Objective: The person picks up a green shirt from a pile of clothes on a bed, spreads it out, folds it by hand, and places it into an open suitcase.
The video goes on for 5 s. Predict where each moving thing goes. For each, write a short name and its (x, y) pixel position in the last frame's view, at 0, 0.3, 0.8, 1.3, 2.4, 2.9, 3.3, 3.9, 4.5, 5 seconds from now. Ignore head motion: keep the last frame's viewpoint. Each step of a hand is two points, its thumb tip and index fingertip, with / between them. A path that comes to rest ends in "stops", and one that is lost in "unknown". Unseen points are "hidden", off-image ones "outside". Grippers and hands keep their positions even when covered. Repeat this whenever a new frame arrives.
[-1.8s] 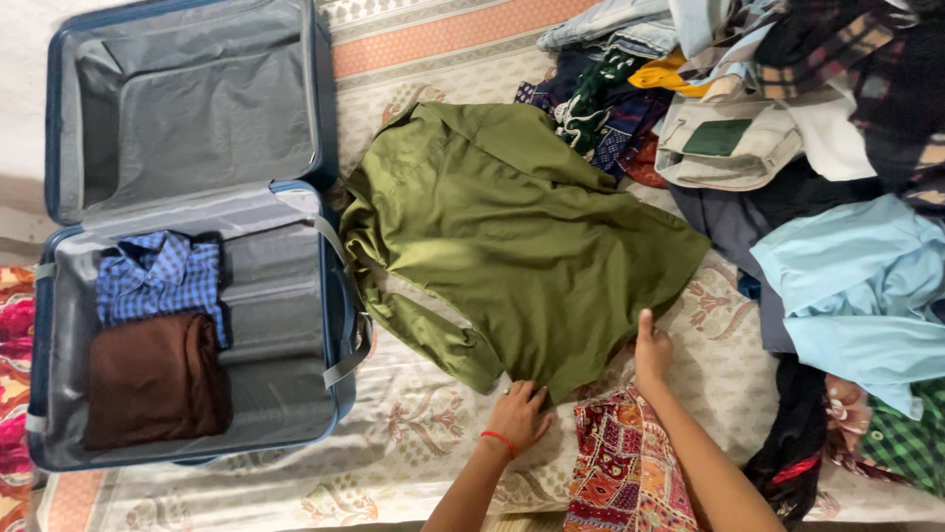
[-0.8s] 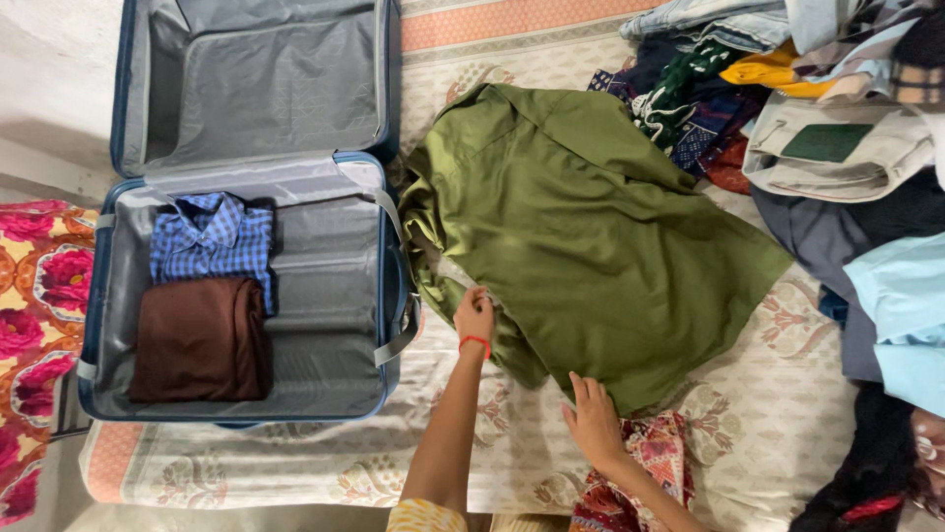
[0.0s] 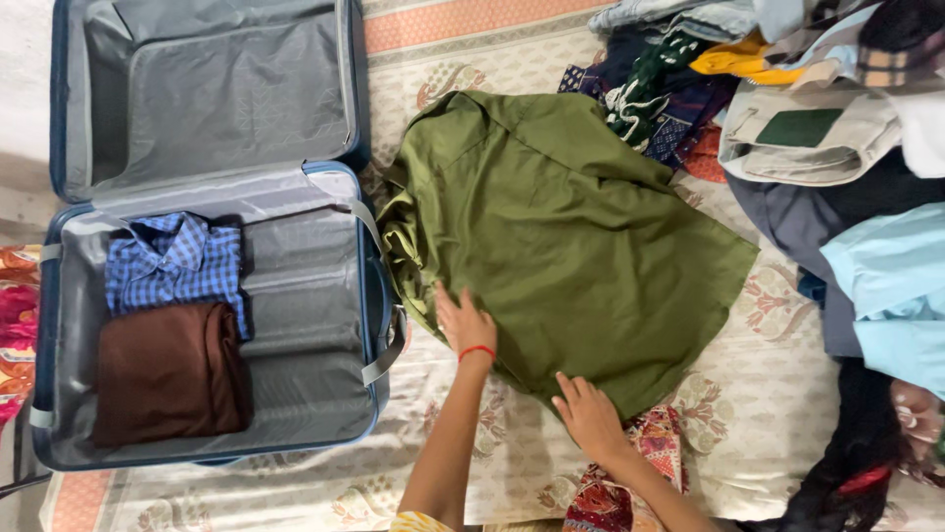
olive green shirt: (558, 251) (562, 258) (563, 252) (544, 242) (551, 236) (550, 225) (541, 217) (540, 237) (534, 249) (539, 264)
left hand: (480, 313)/(461, 288) (548, 301)/(535, 272) (613, 232)/(604, 201) (657, 184)/(634, 155) (627, 195)/(616, 177) (599, 148)/(592, 124) (597, 135)/(581, 117) (544, 173)/(508, 144) (554, 226)/(532, 191) (611, 253)/(623, 229)
right hand: (554, 401)/(560, 375) (614, 360)/(619, 336) (715, 296)/(716, 276) (720, 243)/(723, 217) (713, 239)/(718, 226) (682, 224)/(693, 212) (663, 256)/(660, 231) (634, 299)/(617, 264) (639, 317)/(625, 284) (713, 318)/(723, 307)

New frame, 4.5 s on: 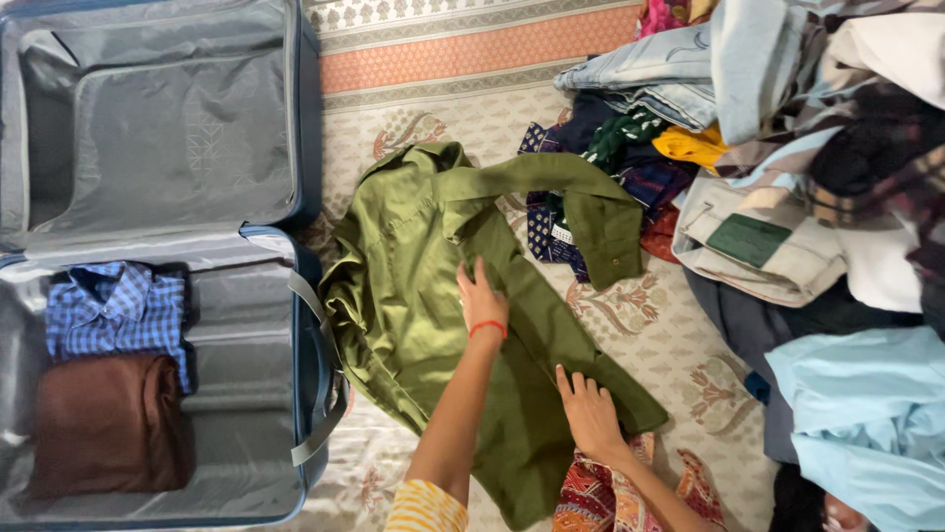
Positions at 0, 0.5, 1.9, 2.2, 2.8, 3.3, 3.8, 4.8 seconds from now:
olive green shirt: (472, 322) (478, 338) (463, 357) (457, 339) (466, 283) (477, 270) (457, 287) (482, 305)
left hand: (496, 296)/(474, 260) (553, 328)/(567, 304) (430, 328)/(427, 285) (405, 280)/(399, 236) (418, 192)/(412, 159) (430, 164)/(435, 150) (444, 143)/(444, 126) (423, 139)/(422, 116)
right hand: (574, 402)/(563, 365) (648, 409)/(660, 397) (521, 347)/(527, 324) (484, 294)/(487, 271) (486, 198)/(489, 165) (510, 170)/(502, 146) (423, 275)/(421, 263) (539, 301)/(547, 283)

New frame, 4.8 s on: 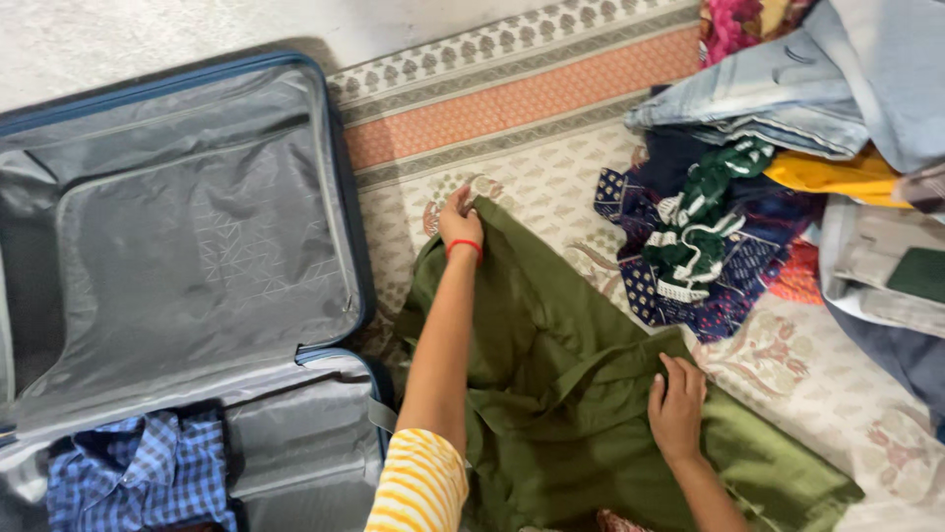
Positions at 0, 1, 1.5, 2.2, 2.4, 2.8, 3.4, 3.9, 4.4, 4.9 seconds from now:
olive green shirt: (591, 392) (603, 413) (627, 395) (638, 377) (630, 374) (636, 376) (636, 386) (626, 367) (625, 374) (619, 368)
left hand: (472, 212)/(468, 188) (561, 262)/(558, 257) (582, 310)/(577, 269) (498, 347)/(495, 327) (495, 342)/(491, 326) (509, 321)/(509, 311) (522, 298)/(537, 277) (521, 228)/(527, 217) (522, 214)/(517, 209) (570, 262)/(550, 222)
right hand: (660, 378)/(667, 355) (808, 428)/(815, 425) (815, 423)/(834, 393) (649, 355)/(628, 327) (638, 346)/(612, 317) (665, 410)/(665, 396) (697, 451)/(693, 431) (793, 358)/(796, 363) (830, 418)/(859, 399) (826, 427)/(830, 417)

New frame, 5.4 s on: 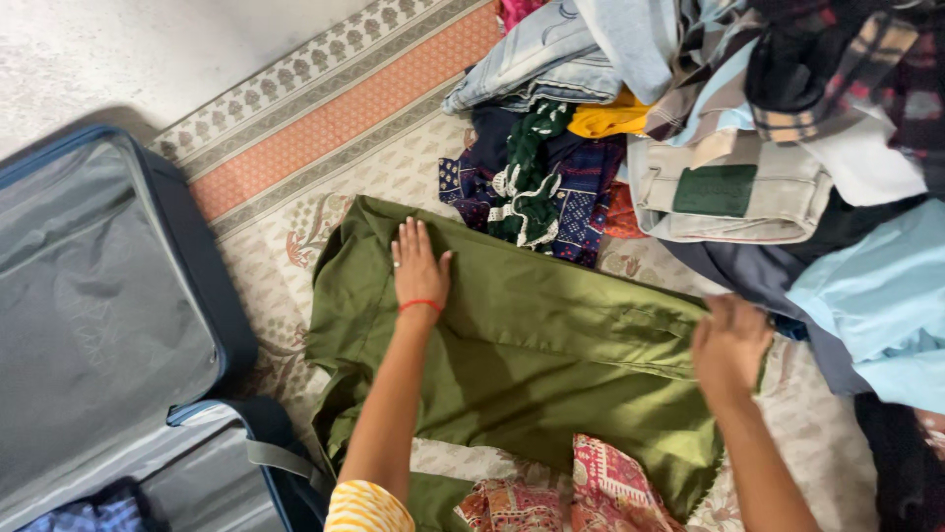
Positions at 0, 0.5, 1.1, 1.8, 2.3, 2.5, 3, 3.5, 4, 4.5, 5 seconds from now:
olive green shirt: (517, 347) (531, 348) (517, 350) (526, 364) (525, 370) (533, 365) (527, 361) (530, 346) (528, 322) (533, 338) (531, 338)
left hand: (452, 254)/(420, 223) (482, 268)/(453, 236) (464, 327)/(435, 298) (490, 451)/(477, 429) (539, 484)/(538, 458) (486, 442)/(481, 427) (375, 395)/(379, 405) (370, 351)/(376, 349) (413, 320)/(416, 329) (530, 394)/(492, 360) (510, 412)/(484, 375)
right hand: (703, 321)/(709, 297) (627, 320)/(645, 282) (610, 372)/(623, 331) (629, 491)/(631, 453) (626, 478)/(639, 474) (598, 491)/(601, 465) (614, 488)/(607, 473) (661, 421)/(650, 405) (654, 393)/(647, 377) (573, 438)/(585, 392) (657, 419)/(651, 389)

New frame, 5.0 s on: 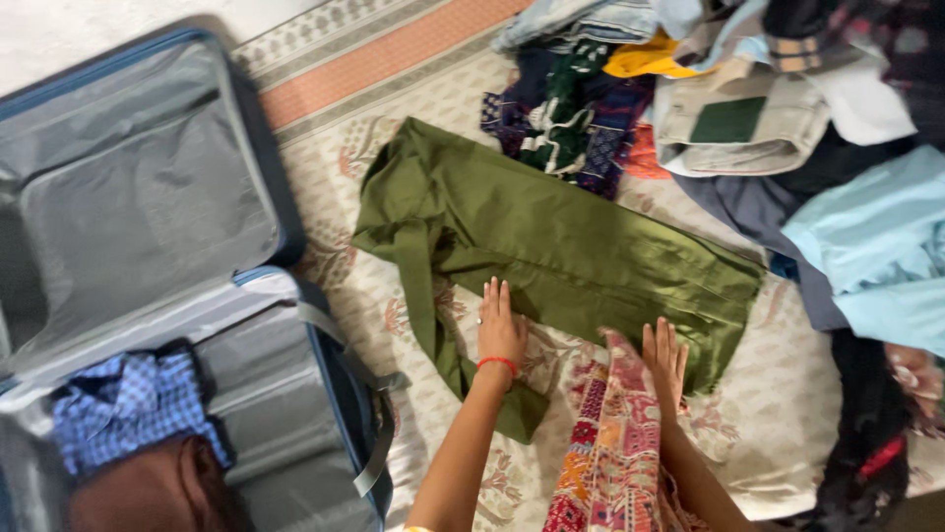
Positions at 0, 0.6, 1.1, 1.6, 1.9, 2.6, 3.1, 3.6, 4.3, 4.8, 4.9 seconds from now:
olive green shirt: (549, 259) (558, 262) (555, 256) (542, 262) (543, 256) (533, 214) (524, 195) (533, 210) (557, 237) (552, 245) (548, 241)
left hand: (521, 320)/(502, 283) (442, 363)/(412, 352) (431, 334)/(422, 339) (455, 308)/(449, 300) (492, 306)/(482, 275) (379, 221)/(367, 208) (388, 199)/(383, 194) (405, 213)/(393, 206) (404, 206)/(408, 213) (390, 224)/(385, 217) (385, 223)/(378, 219)
right hand: (652, 347)/(652, 318) (559, 348)/(544, 327) (488, 319)/(479, 318) (482, 292)/(471, 270) (497, 287)/(501, 267) (585, 154)/(561, 155) (592, 107)/(582, 99) (592, 156)/(585, 139) (661, 299)/(660, 279) (675, 301)/(688, 279) (662, 295)/(670, 268)

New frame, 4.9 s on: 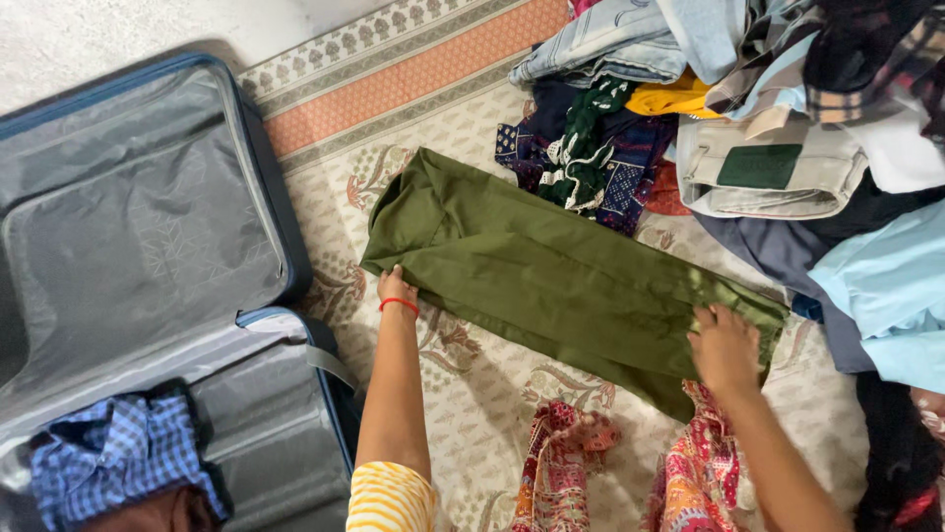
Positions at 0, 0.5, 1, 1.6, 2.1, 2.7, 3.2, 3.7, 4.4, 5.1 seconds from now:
olive green shirt: (569, 284) (577, 283) (569, 285) (568, 297) (564, 293) (571, 300) (568, 296) (561, 296) (516, 278) (511, 269)
left hand: (398, 262)/(390, 257) (390, 258)/(382, 257) (412, 285)/(385, 276) (634, 386)/(641, 373) (650, 406)/(653, 399) (599, 354)/(589, 313) (619, 360)/(609, 315) (716, 415)/(697, 367) (585, 305)/(590, 299) (552, 292)/(545, 269)
right hand: (690, 343)/(698, 314) (586, 352)/(577, 333) (582, 381)/(571, 355) (714, 433)/(730, 415) (719, 408)/(728, 409) (613, 375)/(621, 338) (711, 394)/(755, 371) (731, 373)/(736, 361) (594, 321)/(612, 294) (596, 331)/(595, 301)

